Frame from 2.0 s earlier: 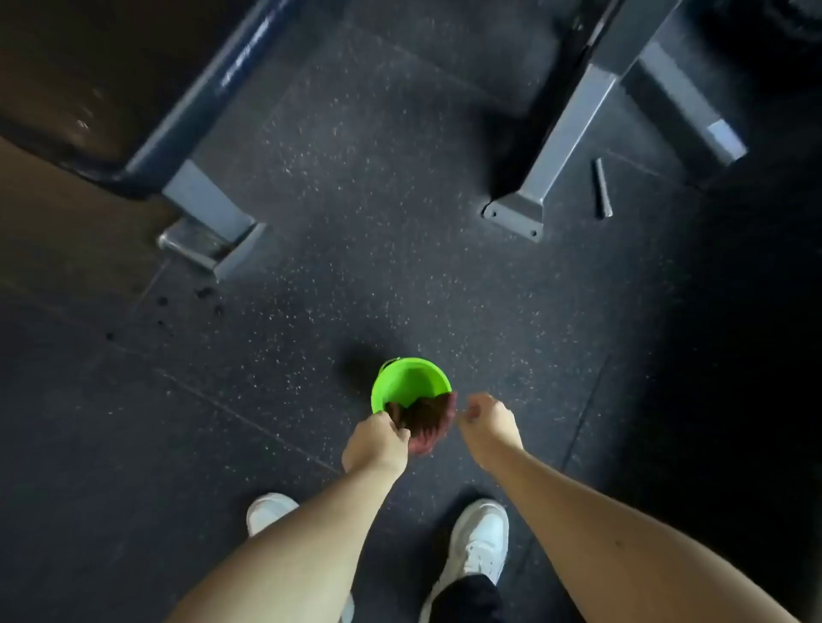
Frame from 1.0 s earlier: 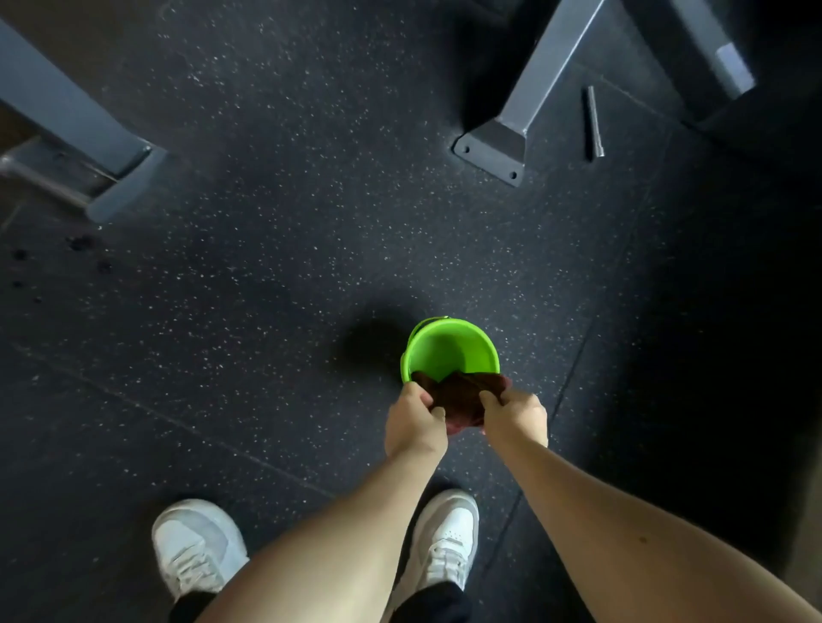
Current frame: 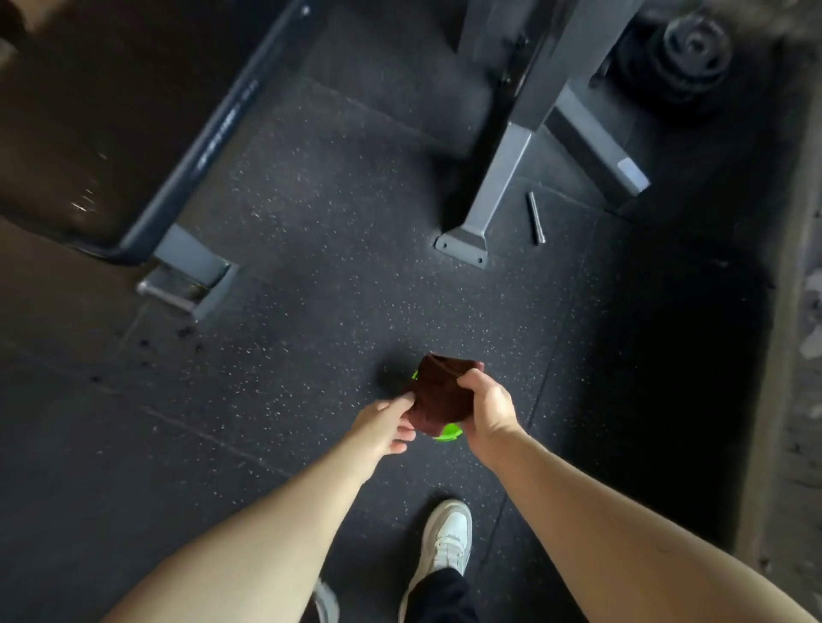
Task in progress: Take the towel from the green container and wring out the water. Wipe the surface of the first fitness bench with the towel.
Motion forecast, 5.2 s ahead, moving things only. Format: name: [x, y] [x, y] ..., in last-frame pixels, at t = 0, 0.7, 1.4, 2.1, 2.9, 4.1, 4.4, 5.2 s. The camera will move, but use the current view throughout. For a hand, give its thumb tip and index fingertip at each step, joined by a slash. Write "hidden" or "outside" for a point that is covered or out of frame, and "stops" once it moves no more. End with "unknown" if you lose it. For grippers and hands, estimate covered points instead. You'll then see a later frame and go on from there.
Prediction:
dark red towel: [441, 393] hidden hidden hidden outside outside outside outside
right hand: [457, 385]/[451, 379] [423, 172]/[431, 134] unknown

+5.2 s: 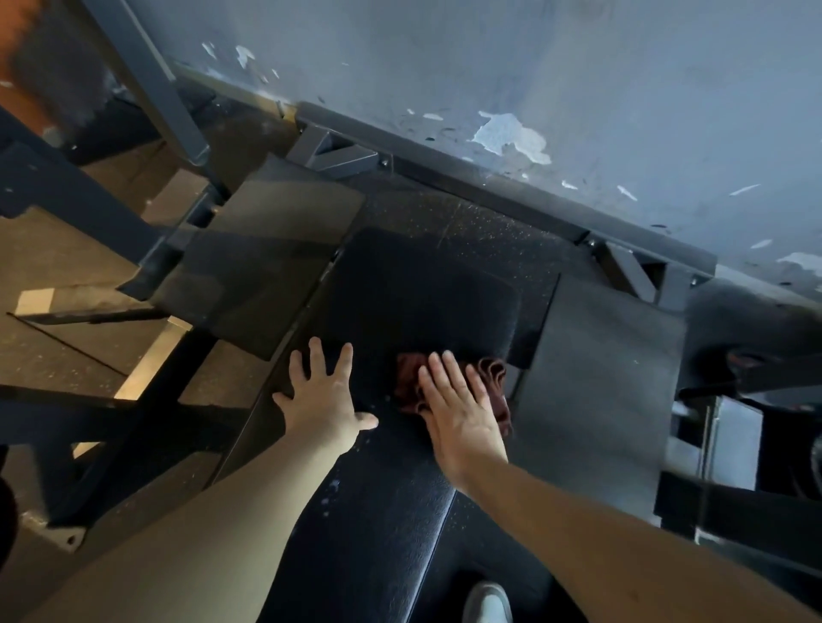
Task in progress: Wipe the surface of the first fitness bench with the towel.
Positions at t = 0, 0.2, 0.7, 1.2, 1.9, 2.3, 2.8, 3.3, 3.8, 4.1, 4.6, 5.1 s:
dark red towel: [450, 390] [464, 328] [393, 454] hidden hidden hidden hidden hidden outside [278, 399] [326, 355] [399, 324]
left hand: [374, 414]/[346, 339] [374, 413]/[346, 339] [387, 475]/[362, 418] unknown
right hand: [429, 407]/[429, 372] [444, 333]/[447, 300] [428, 422]/[407, 405] unknown

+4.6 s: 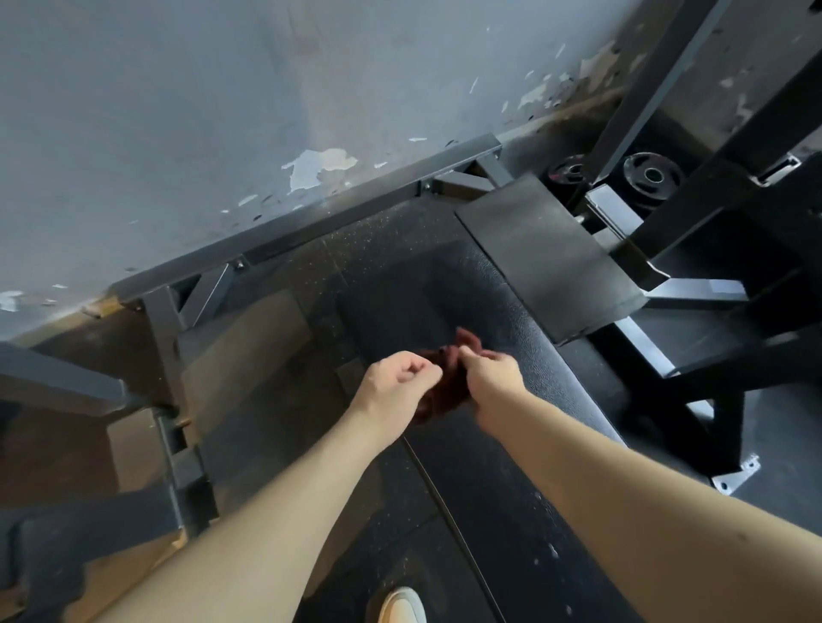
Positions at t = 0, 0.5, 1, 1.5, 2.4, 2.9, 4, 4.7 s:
dark red towel: [447, 375] [439, 323] [405, 297] [381, 280] [447, 256] [448, 258] [438, 269] [399, 315]
left hand: [433, 370]/[434, 372] [381, 352]/[344, 320] [378, 358]/[340, 322] [378, 363]/[347, 323] [376, 361]/[342, 323] [377, 363]/[352, 342] [378, 362]/[358, 358] [372, 368]/[366, 372]
right hand: [459, 352]/[457, 354] [411, 350]/[425, 314] [388, 319]/[388, 283] [365, 299]/[364, 270] [419, 268]/[429, 243] [423, 269]/[430, 243] [412, 288]/[415, 258] [380, 341]/[377, 306]

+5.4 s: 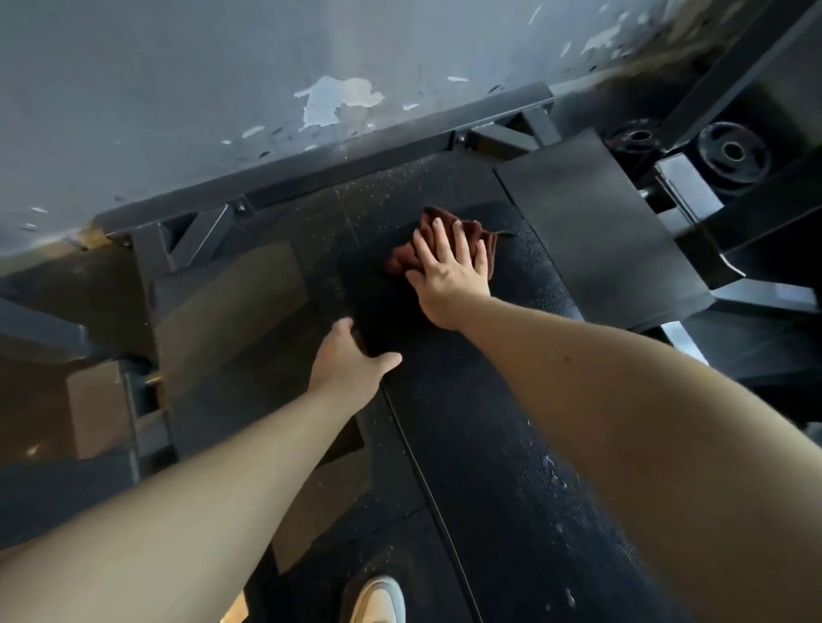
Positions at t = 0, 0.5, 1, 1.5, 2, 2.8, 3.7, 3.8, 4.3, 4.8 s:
dark red towel: [443, 247] [493, 249] [522, 274] [528, 255] [541, 287] [514, 314] [459, 415] [460, 410] [454, 380] [554, 320]
left hand: [400, 353]/[351, 318] [405, 354]/[349, 292] [403, 353]/[349, 292] [405, 354]/[352, 293] [404, 370]/[357, 342] [406, 388]/[374, 382] [385, 387]/[379, 390] [385, 389]/[379, 394] [384, 389]/[376, 387] [436, 412]/[381, 345]
right hand: [411, 270]/[420, 233] [463, 270]/[474, 232] [497, 298]/[509, 259] [504, 278]/[521, 242] [517, 310]/[532, 272] [475, 336]/[499, 293] [435, 465]/[431, 407] [432, 458]/[426, 401] [417, 420]/[421, 367] [514, 339]/[532, 298]

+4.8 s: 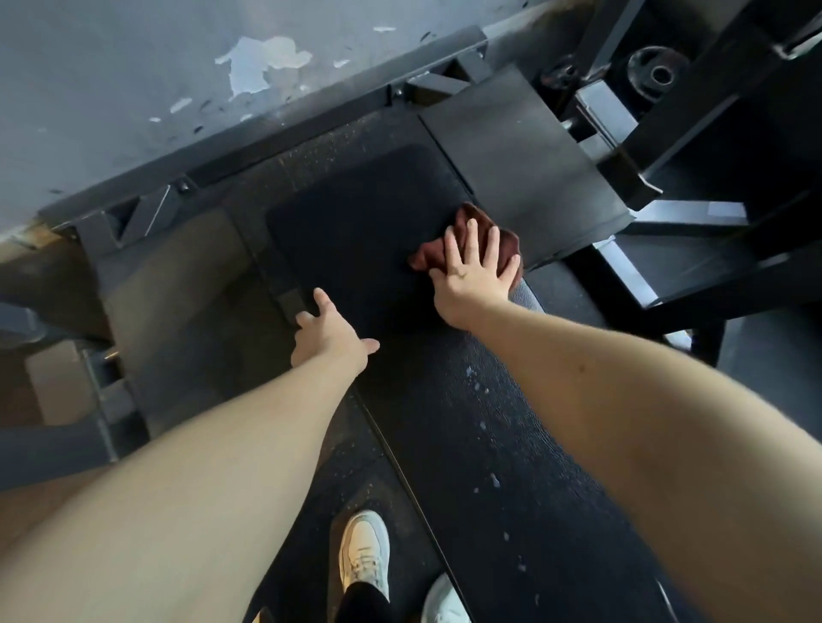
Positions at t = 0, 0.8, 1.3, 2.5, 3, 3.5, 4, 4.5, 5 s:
dark red towel: [471, 248] [481, 295] [455, 223] [522, 290] [463, 361] [442, 390] [406, 352] [500, 301] [507, 359]
left hand: [370, 343]/[312, 289] [366, 342]/[310, 288] [369, 344]/[311, 289] [366, 345]/[306, 305] [362, 367]/[329, 364] [354, 373]/[338, 374] [335, 373]/[339, 376] [362, 372]/[336, 372] [385, 387]/[335, 377]
right hand: [436, 270]/[451, 231] [447, 314]/[476, 277] [416, 240]/[438, 204] [491, 303]/[523, 270] [425, 386]/[451, 337] [402, 423]/[426, 370] [373, 388]/[386, 338] [465, 320]/[491, 282] [470, 383]/[499, 339]

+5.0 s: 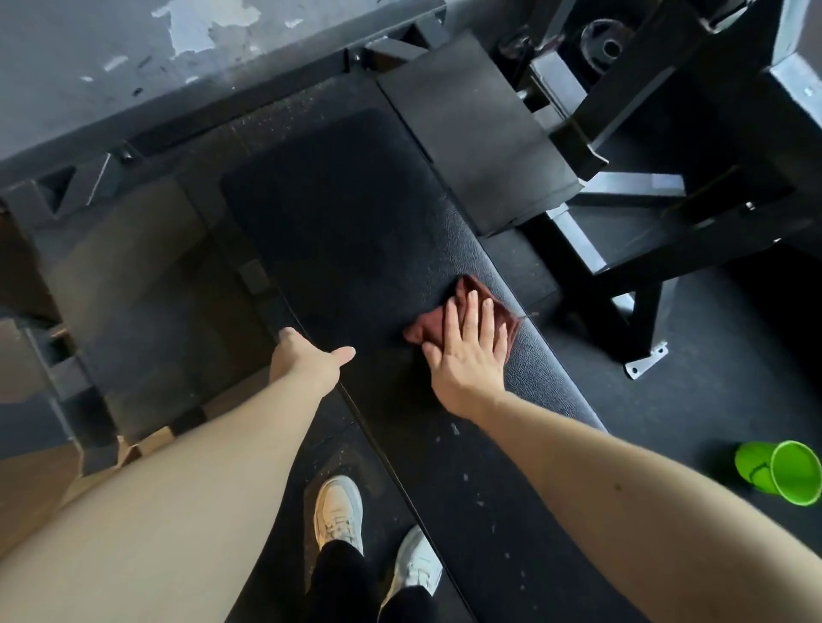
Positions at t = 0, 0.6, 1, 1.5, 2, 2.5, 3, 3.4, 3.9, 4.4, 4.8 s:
dark red towel: [465, 319] [446, 303] [442, 240] [490, 287] [439, 341] [448, 493] outside outside outside [457, 501] [443, 489]
left hand: [349, 349]/[300, 342] [351, 347]/[297, 338] [351, 347]/[299, 339] [350, 349]/[297, 340] [350, 350]/[327, 334] [408, 502]/[422, 465] outside outside outside [425, 511]/[419, 506] [387, 481]/[373, 455]
right hand: [430, 342]/[457, 300] [414, 329]/[435, 286] [416, 267]/[433, 228] [463, 308]/[489, 271] [424, 358]/[416, 337] [487, 443]/[451, 449] outside outside outside/[513, 596] [472, 481]/[462, 449] [421, 516]/[409, 472]

